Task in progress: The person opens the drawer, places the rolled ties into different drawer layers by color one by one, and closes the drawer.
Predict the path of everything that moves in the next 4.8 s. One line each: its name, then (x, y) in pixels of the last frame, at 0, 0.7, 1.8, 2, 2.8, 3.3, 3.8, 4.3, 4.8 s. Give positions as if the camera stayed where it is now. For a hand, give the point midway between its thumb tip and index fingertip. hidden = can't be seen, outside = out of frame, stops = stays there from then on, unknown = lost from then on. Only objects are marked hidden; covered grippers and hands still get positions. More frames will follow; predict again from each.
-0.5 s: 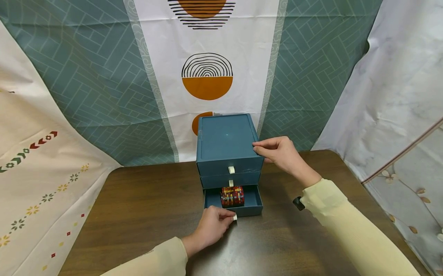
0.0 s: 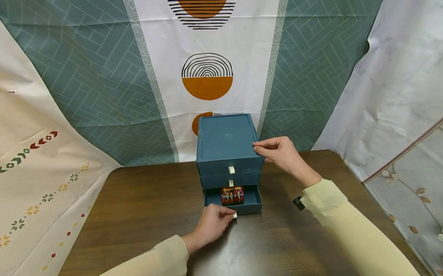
teal plastic drawer with white pull tab: (234, 208) (233, 205) (233, 201) (233, 200) (233, 197) (232, 195) (232, 194) stops
left hand: (232, 216) (232, 213) (232, 209) (231, 208) (231, 204) (230, 201) (230, 199) (230, 197) (230, 195)

